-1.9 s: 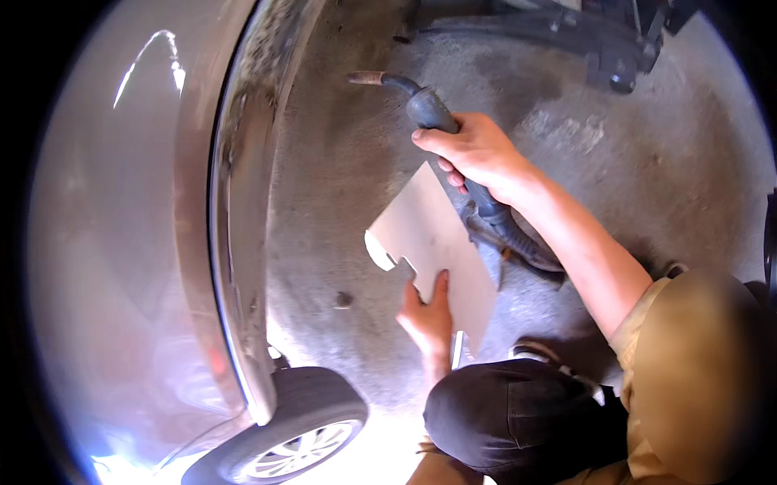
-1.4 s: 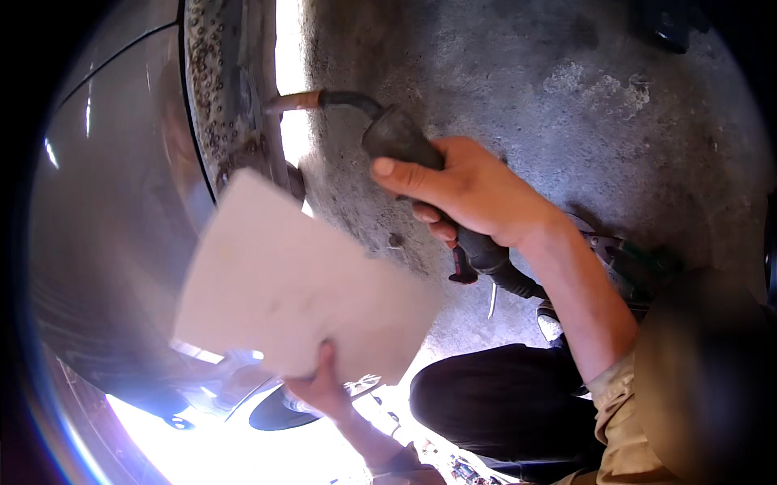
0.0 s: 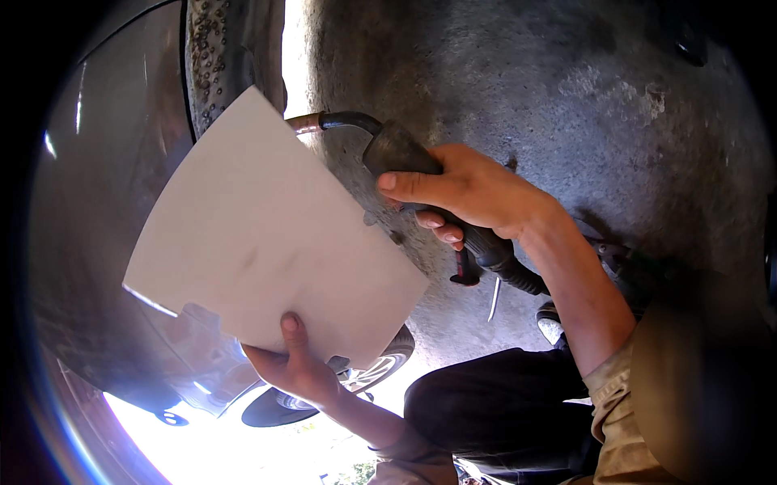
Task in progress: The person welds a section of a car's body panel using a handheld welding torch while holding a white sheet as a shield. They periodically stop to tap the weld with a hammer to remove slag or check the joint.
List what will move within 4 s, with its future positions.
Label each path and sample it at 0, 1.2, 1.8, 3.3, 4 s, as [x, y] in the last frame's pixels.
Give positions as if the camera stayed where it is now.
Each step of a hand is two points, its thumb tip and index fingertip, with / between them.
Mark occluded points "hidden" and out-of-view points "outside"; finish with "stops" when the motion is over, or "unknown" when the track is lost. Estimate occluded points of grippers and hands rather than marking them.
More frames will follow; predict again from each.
left hand: [283, 311]/[249, 309] [261, 311]/[235, 310] [285, 291]/[254, 291] [288, 291]/[260, 291] [273, 313]/[241, 312]

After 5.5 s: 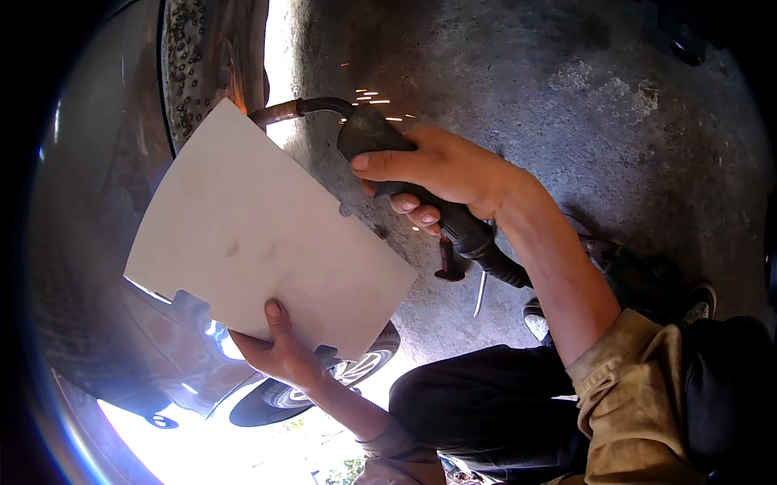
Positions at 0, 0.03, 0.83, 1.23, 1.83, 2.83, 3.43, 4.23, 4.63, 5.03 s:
handheld welding torch: [378, 139] [380, 138] [406, 128] [434, 96] [419, 167] [473, 214] [568, 151] [483, 178] [410, 228] [393, 266]
white notched shield sheet: [262, 240] [263, 239] [226, 280] [350, 289] [346, 334] [314, 303] [278, 316] [276, 313] [278, 322] [279, 328]
left hand: [266, 299]/[239, 299] [266, 298]/[239, 297] [250, 324]/[222, 323] [338, 309]/[313, 302] [341, 373]/[334, 372] [305, 328]/[298, 324] [277, 347]/[263, 332] [269, 343]/[253, 325] [271, 350]/[254, 324] [270, 357]/[256, 330]
right hand: [359, 168]/[387, 194] [360, 166]/[387, 191] [382, 147]/[401, 175] [408, 125]/[442, 144] [418, 185]/[437, 165] [485, 234]/[490, 226] [581, 169]/[584, 156] [474, 197]/[495, 195] [397, 240]/[405, 245] [381, 277]/[379, 287]

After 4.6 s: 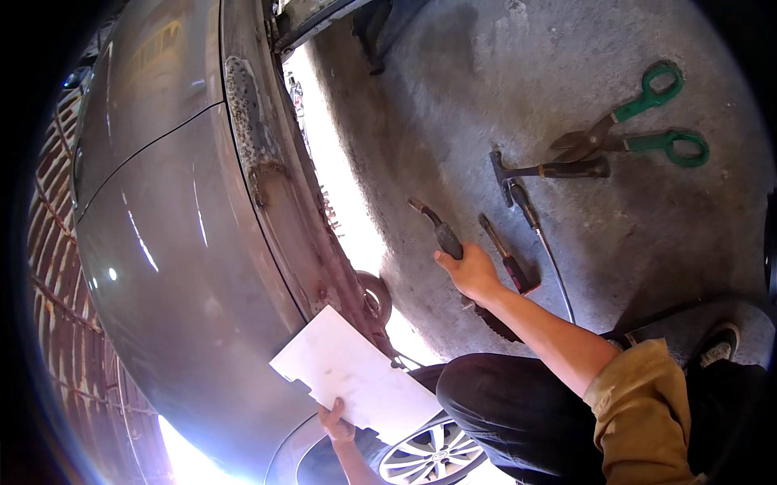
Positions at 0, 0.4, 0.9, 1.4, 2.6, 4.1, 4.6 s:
handheld welding torch: [448, 241] [412, 246] [398, 299] [401, 228] [419, 311] [396, 297] [394, 302]
white notched shield sheet: [352, 376] [352, 381] [350, 395] [352, 392] [345, 399] [327, 351] [331, 342]
left hand: [340, 400]/[329, 381] [337, 405]/[330, 386] [335, 417]/[327, 395] [337, 413]/[330, 392] [334, 429]/[325, 415] [325, 386]/[320, 373] [330, 376]/[325, 363]
right hand: [437, 253]/[453, 263] [399, 254]/[410, 276] [381, 316]/[397, 320] [408, 246]/[423, 225] [406, 331]/[417, 328] [389, 315]/[410, 317] [387, 320]/[409, 321]

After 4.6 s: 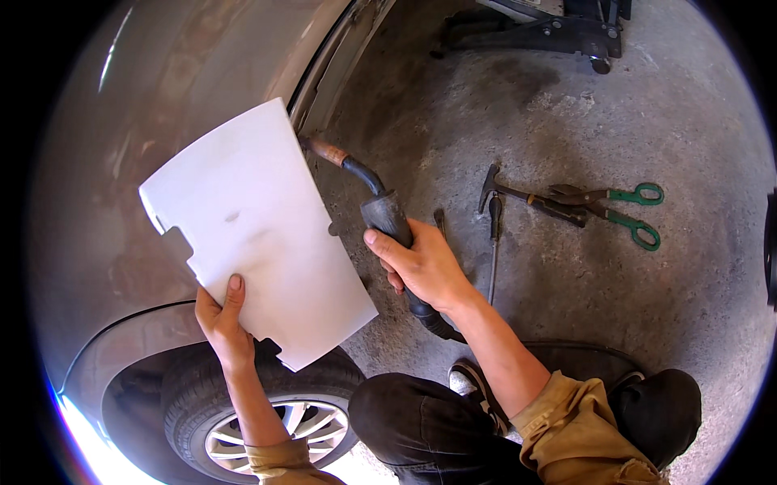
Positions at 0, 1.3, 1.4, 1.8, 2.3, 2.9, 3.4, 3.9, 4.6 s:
white notched shield sheet: [257, 233] [264, 228] [264, 230] [245, 256] [252, 251] [272, 242] [269, 242] [253, 250] [272, 240]
left hand: [233, 275]/[227, 259] [236, 264]/[230, 251] [234, 267]/[227, 253] [224, 306]/[217, 291] [230, 293]/[226, 280] [246, 277]/[240, 269] [241, 278]/[234, 270] [229, 289]/[223, 276] [246, 271]/[238, 263]

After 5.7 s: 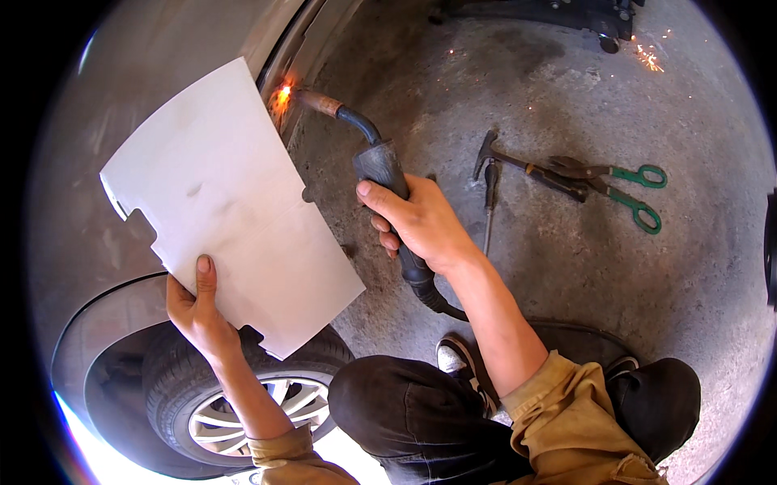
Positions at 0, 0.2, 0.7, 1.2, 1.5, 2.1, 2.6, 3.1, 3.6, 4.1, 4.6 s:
handheld welding torch: [381, 171] [382, 171] [379, 169] [386, 171] [383, 170] [514, 113] [546, 97] stops
white notched shield sheet: [231, 212] [242, 209] [250, 208] [231, 217] [234, 215] [199, 217] [209, 250] [218, 252] [207, 247] [198, 270] [192, 289]
pointed chipping hammer: [529, 169] [529, 169] [529, 169] [529, 169] [529, 169] [529, 169] [529, 169] [534, 174] [530, 169] [436, 111] [370, 160]
left hand: [200, 256]/[197, 246] [214, 251]/[209, 244] [225, 246]/[219, 239] [205, 260]/[198, 249] [208, 260]/[200, 248] [179, 277]/[174, 263] [186, 308]/[178, 291] [180, 305]/[174, 294] [180, 300]/[178, 289] [178, 321]/[170, 304] [172, 334]/[161, 322]
right hand: [361, 187]/[373, 212] [361, 188]/[372, 209] [359, 186]/[373, 211] [366, 185]/[373, 206] [364, 185]/[372, 208] [492, 116]/[496, 141] [553, 168]/[563, 161] [586, 214]/[589, 180] [500, 173]/[501, 165] [440, 127]/[446, 124] [359, 143]/[348, 167]

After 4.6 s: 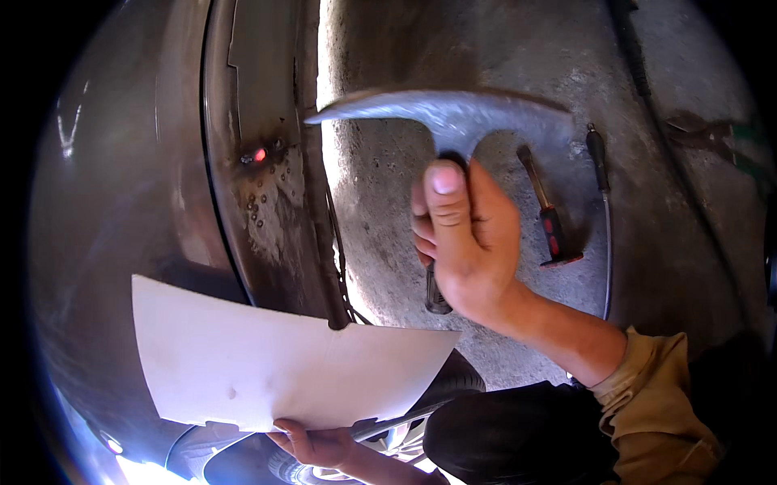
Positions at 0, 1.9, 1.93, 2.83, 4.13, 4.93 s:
pointed chipping hammer: [449, 176] [389, 173] [375, 190] [377, 191] [398, 140] [438, 106]
left hand: [273, 425]/[260, 406] [262, 430]/[255, 402] [261, 430]/[254, 402] [262, 428]/[251, 403] [260, 418]/[252, 393] [259, 426]/[247, 399]
right hand: [427, 176]/[422, 209] [385, 144]/[378, 195] [377, 147]/[373, 198] [367, 163]/[370, 216] [424, 64]/[405, 105] [429, 44]/[409, 82]

